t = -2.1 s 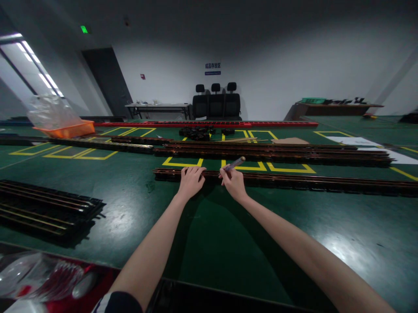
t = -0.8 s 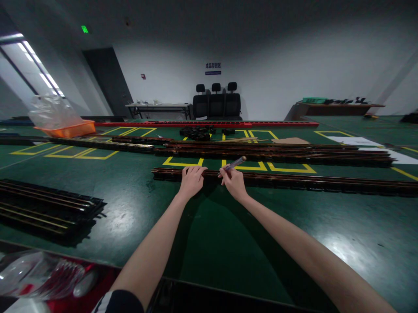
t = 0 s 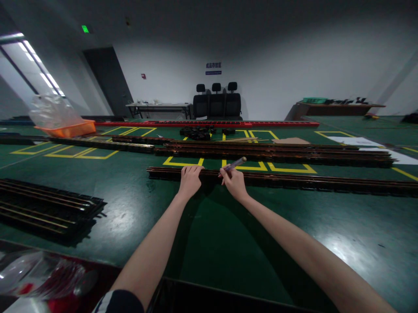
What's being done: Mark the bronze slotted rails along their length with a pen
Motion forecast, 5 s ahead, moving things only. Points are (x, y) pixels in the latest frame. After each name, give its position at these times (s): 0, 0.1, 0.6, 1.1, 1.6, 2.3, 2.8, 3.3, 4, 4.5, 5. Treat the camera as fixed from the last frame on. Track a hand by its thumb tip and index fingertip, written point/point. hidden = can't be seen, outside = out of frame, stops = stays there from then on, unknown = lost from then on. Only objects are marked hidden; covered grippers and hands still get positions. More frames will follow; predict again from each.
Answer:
left hand: (196, 175)/(205, 170) (195, 175)/(205, 169) (195, 175)/(205, 169) (200, 176)/(204, 170) (208, 176)/(205, 167) (207, 176)/(205, 169) (207, 176)/(205, 169) (207, 176)/(205, 169) (204, 175)/(205, 168) (201, 175)/(205, 169) unknown

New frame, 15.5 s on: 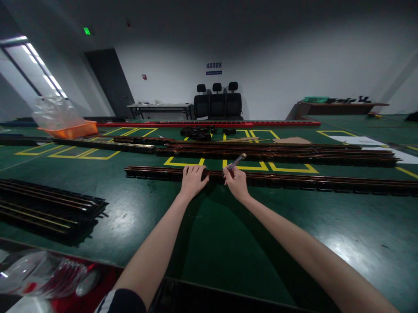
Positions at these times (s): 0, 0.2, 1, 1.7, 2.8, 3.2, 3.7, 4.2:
left hand: (207, 176)/(206, 168) (208, 176)/(207, 169) (207, 175)/(208, 170) (207, 176)/(207, 170) (208, 176)/(208, 171) (199, 175)/(202, 171) stops

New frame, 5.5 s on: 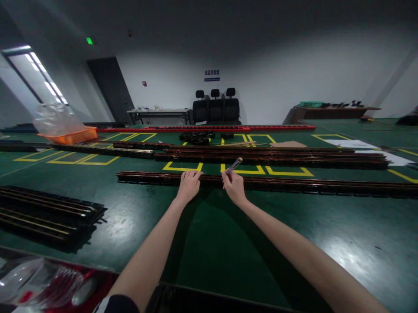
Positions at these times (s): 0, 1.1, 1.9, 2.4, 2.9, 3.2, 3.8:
left hand: (197, 180)/(203, 175) (197, 180)/(203, 175) (197, 180)/(203, 175) (196, 180)/(205, 173) (206, 182)/(206, 174) (212, 182)/(206, 175) (211, 181)/(205, 175)

